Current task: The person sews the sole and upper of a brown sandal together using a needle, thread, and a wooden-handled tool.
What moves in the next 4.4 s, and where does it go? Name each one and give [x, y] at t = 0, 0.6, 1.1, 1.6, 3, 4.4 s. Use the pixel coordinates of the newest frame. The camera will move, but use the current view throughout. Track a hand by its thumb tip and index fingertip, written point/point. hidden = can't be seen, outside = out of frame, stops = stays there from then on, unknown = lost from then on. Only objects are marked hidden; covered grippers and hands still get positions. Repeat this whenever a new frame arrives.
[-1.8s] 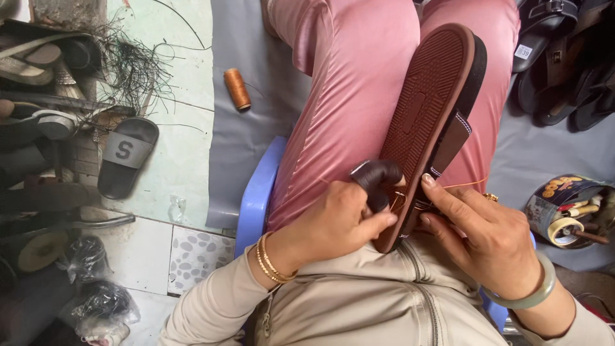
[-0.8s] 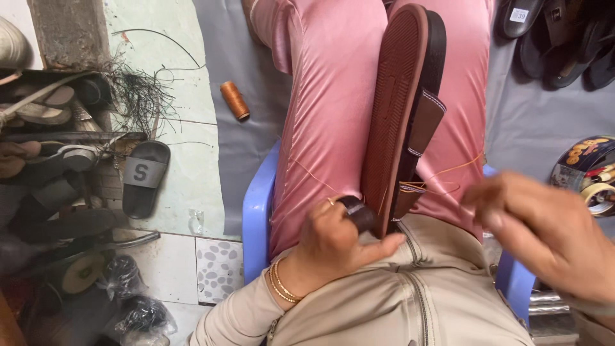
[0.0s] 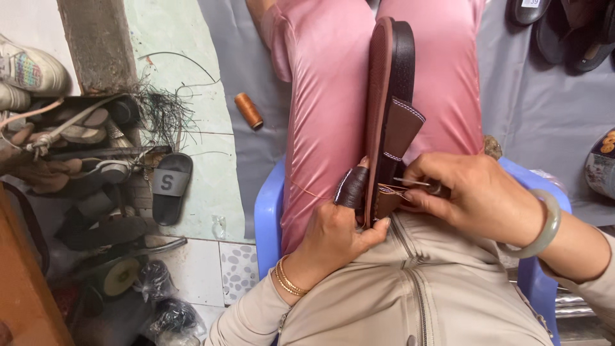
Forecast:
brown two-strap sandal: [389, 125] [395, 115] [389, 107] stops
wooden-handled awl: [432, 186] hidden hidden [453, 187] hidden hidden
orange sewing thread: [392, 190] [416, 172] [419, 172] [406, 176] [454, 152] [409, 175]
left hand: [385, 224]/[357, 200] [382, 224]/[356, 183] [309, 120]/[327, 114] outside/[237, 1] [399, 221]/[382, 120] [408, 206]/[377, 147]
right hand: [412, 194]/[415, 186] [455, 163]/[460, 157] [528, 157]/[519, 115] [427, 183]/[457, 192] [423, 196]/[416, 169] [448, 197]/[421, 162]

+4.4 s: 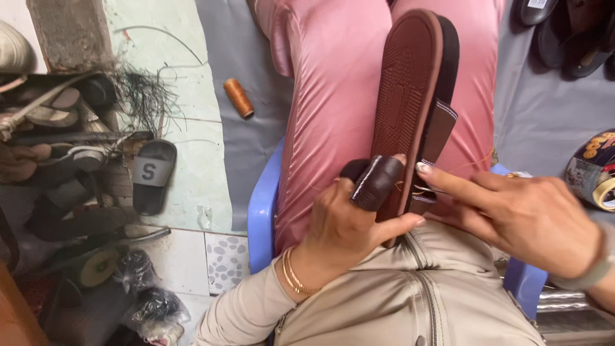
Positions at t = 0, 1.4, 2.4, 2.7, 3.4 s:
brown two-strap sandal: [415, 120] [415, 133] [415, 126] [422, 119] [417, 118]
wooden-handled awl: hidden hidden hidden [473, 185] [447, 181]
orange sewing thread: [421, 190] [422, 195] [461, 169] [462, 144] [457, 151]
left hand: [419, 223]/[394, 163] [341, 138]/[360, 128] [345, 180]/[327, 98] [402, 221]/[394, 117] [405, 224]/[398, 118]
right hand: [457, 212]/[433, 175] [574, 159]/[565, 121] [462, 217]/[436, 178] [448, 212]/[420, 173] [434, 202]/[415, 176]

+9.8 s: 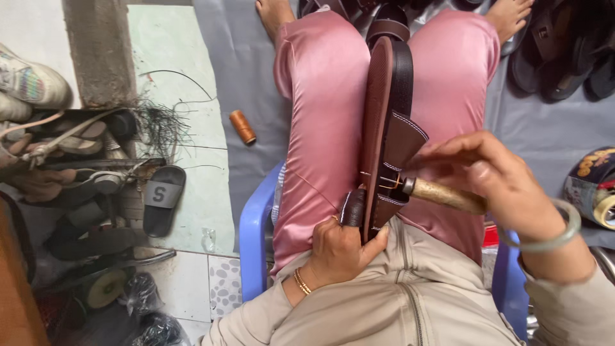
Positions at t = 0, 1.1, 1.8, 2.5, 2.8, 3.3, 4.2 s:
brown two-strap sandal: [387, 139] [391, 146] [382, 147] [399, 149] [384, 143] [375, 141] [346, 142]
wooden-handled awl: [437, 193] [440, 200] [426, 204] [479, 189] outside [599, 160] [589, 162]
orange sewing thread: [389, 181] [387, 187] [377, 188] [399, 188] [441, 179] [518, 160] [512, 161]
left hand: [387, 231]/[357, 205] [385, 233]/[357, 208] [375, 233]/[348, 195] [402, 238]/[381, 195] [394, 240]/[376, 203] [385, 240]/[373, 198] [358, 245]/[353, 204]
right hand: [459, 173]/[434, 162] [448, 194]/[441, 185] [447, 187]/[452, 190] [603, 212]/[607, 173] [535, 216]/[511, 165] [484, 190]/[484, 168] [483, 203]/[474, 179]

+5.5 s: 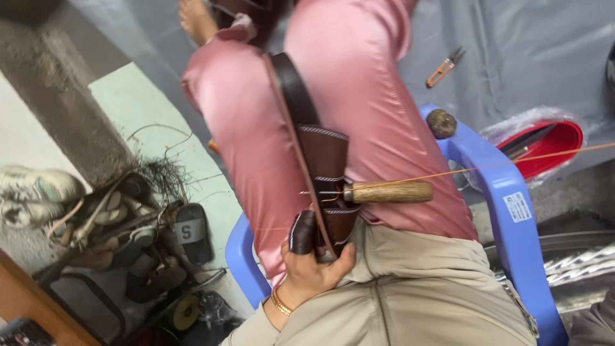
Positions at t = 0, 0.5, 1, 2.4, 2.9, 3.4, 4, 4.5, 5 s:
brown two-strap sandal: [312, 159] [312, 159] [321, 156] [292, 158] [299, 159] [318, 142] [313, 158] [313, 156] [290, 160]
wooden-handled awl: [386, 192] [382, 204] [388, 191] [362, 199] [362, 199] [385, 191] [381, 188] [378, 190] [376, 191]
orange sewing thread: hidden hidden hidden [287, 203] [306, 203] [323, 198] [319, 205] [352, 183] [305, 200]
left hand: [352, 249]/[309, 217] [341, 255]/[301, 225] [353, 254]/[314, 217] [267, 213]/[261, 187] [278, 216]/[270, 179] [328, 229]/[267, 188] [317, 276]/[280, 234] [303, 278]/[273, 211] [233, 159]/[232, 165]

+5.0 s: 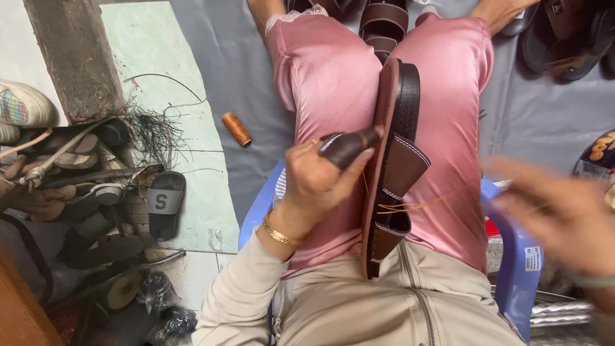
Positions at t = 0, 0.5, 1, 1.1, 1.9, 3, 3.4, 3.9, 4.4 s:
brown two-strap sandal: [392, 168] [392, 168] [394, 160] [396, 163] [399, 161] [400, 160] [399, 165] [399, 153] [403, 166]
wooden-handled awl: [469, 215] [461, 216] hidden hidden hidden [570, 228] [524, 241] [464, 258] [471, 247]
orange sewing thread: [408, 206] [396, 197] [364, 189] [366, 192] [389, 192] [441, 201] [421, 206] [399, 219] [428, 210]
left hand: [366, 147]/[358, 152] outside/[262, 25] [351, 207]/[329, 129] [378, 237]/[362, 143] [385, 219]/[374, 168] [402, 232]/[355, 203] [403, 282]/[354, 211] [401, 235]/[369, 213] [407, 251]/[377, 233]
right hand: [469, 220]/[452, 179] [432, 204]/[462, 222] [448, 226]/[418, 192] [447, 226]/[416, 192] [427, 209]/[428, 194] [541, 232]/[504, 182] [465, 198]/[467, 206] [436, 267]/[450, 269] outside/[591, 260]

